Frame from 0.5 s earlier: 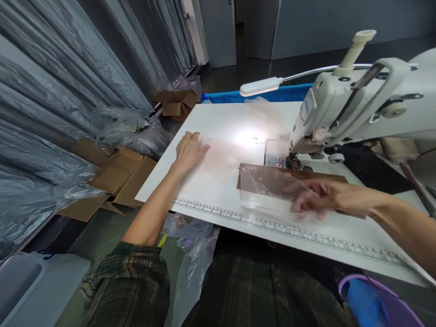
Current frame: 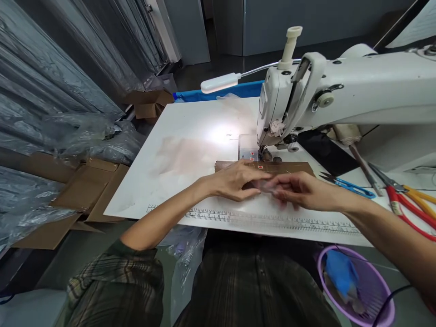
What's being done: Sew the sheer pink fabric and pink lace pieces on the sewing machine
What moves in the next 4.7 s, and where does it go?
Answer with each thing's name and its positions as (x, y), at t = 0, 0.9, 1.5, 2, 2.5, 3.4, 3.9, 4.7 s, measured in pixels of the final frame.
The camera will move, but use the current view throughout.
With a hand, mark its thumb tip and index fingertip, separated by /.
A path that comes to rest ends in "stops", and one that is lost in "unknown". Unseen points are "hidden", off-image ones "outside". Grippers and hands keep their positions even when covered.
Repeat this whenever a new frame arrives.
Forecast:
sheer pink fabric piece: (262, 198) (254, 175) (276, 200) (271, 177) (238, 177) (243, 175) stops
left hand: (261, 198)/(275, 186) (233, 155)/(227, 161) (252, 192)/(245, 190) (252, 186)/(253, 179) unknown
right hand: (272, 199)/(265, 196) (268, 160)/(273, 165) (299, 201)/(291, 201) (285, 165)/(294, 164) (242, 164)/(241, 162) (267, 174)/(256, 171) stops

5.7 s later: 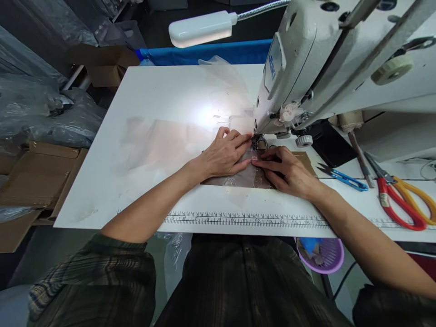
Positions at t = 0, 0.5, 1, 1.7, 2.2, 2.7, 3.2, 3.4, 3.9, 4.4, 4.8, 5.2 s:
sheer pink fabric piece: (238, 174) (243, 173) (242, 173) (244, 160) (247, 166) (250, 165) (249, 164) (250, 164) (251, 163) (247, 158) stops
left hand: (251, 160)/(254, 150) (245, 171)/(250, 166) (249, 162)/(249, 153) (245, 156)/(247, 147) (244, 178)/(241, 178) (248, 175)/(247, 176) (249, 180)/(248, 182) (249, 181)/(248, 183) (252, 183)/(249, 185) (250, 177)/(247, 182) (247, 177)/(248, 176) (248, 176)/(249, 169)
right hand: (265, 171)/(250, 165) (265, 171)/(250, 163) (265, 171)/(251, 161) (276, 158)/(263, 153) (269, 169)/(258, 160) (271, 163)/(261, 161) (268, 164)/(254, 156) (268, 164)/(254, 156) (268, 168)/(252, 162) (263, 169)/(252, 160) (262, 167)/(252, 157) (263, 167)/(252, 156)

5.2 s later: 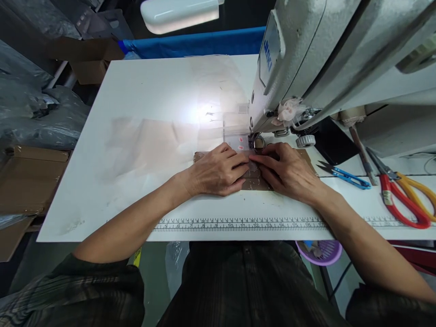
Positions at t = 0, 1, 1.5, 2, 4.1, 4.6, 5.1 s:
sheer pink fabric piece: (246, 159) (240, 154) (237, 152) (236, 151) (209, 112) (206, 107) (205, 91)
left hand: (244, 179)/(246, 171) (244, 174)/(250, 154) (244, 173)/(250, 150) (244, 169)/(251, 145) (206, 96)/(217, 91) (207, 89)/(206, 99) (200, 93)/(208, 81)

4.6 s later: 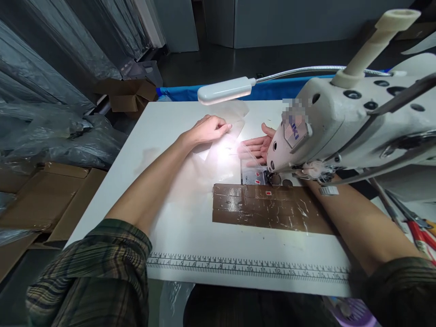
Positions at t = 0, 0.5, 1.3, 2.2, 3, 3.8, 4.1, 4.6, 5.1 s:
sheer pink fabric piece: (226, 142) (226, 129) (234, 124) stops
sheer pink fabric piece: hidden hidden hidden hidden (181, 178) (173, 182) (181, 179) (189, 185) (244, 243)
left hand: (229, 129)/(227, 135) (223, 132)/(229, 121) (240, 130)/(234, 136) (204, 136)/(206, 133) (163, 155)/(165, 150) (143, 165)/(151, 169) (155, 165)/(157, 168) (164, 173)/(166, 177) (233, 287)/(229, 275)

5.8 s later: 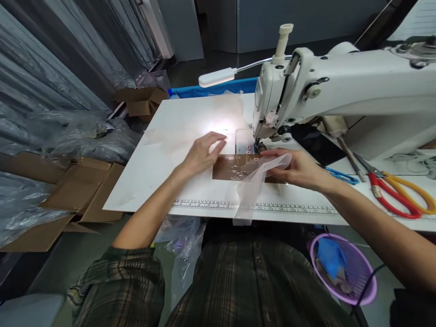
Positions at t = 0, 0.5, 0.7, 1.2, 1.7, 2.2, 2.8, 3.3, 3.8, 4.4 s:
sheer pink fabric piece: (255, 182) (265, 188) (260, 192) (271, 213) (261, 187) (252, 167) (248, 165) (248, 167) (259, 167) (241, 169)
left hand: (225, 147)/(228, 142) (273, 191)/(273, 183) (266, 197)/(256, 197) (207, 172)/(206, 162) (198, 145)/(199, 138) (247, 160)/(245, 162) (232, 140)/(227, 145) (233, 146)/(231, 142) (245, 170)/(249, 157) (239, 167)/(237, 151)
right hand: (261, 172)/(257, 161) (268, 185)/(263, 161) (273, 196)/(267, 182) (282, 205)/(299, 207) unknown

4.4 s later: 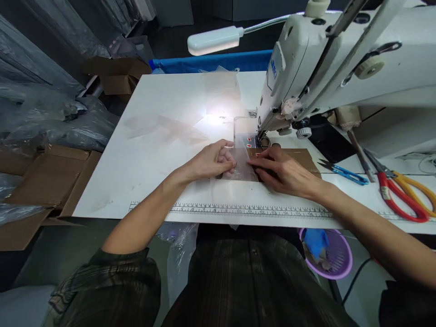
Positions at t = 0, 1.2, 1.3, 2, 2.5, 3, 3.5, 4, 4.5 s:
left hand: (240, 166)/(237, 145) (233, 158)/(227, 139) (232, 158)/(226, 139) (232, 157)/(226, 139) (253, 156)/(252, 151) (251, 155)/(259, 144) (251, 155)/(257, 143) (252, 155)/(258, 144) (252, 163)/(256, 159)
right hand: (260, 168)/(248, 161) (268, 161)/(254, 156) (267, 164)/(253, 159) (266, 173)/(252, 171) (267, 170)/(253, 167) (267, 165)/(255, 158) stops

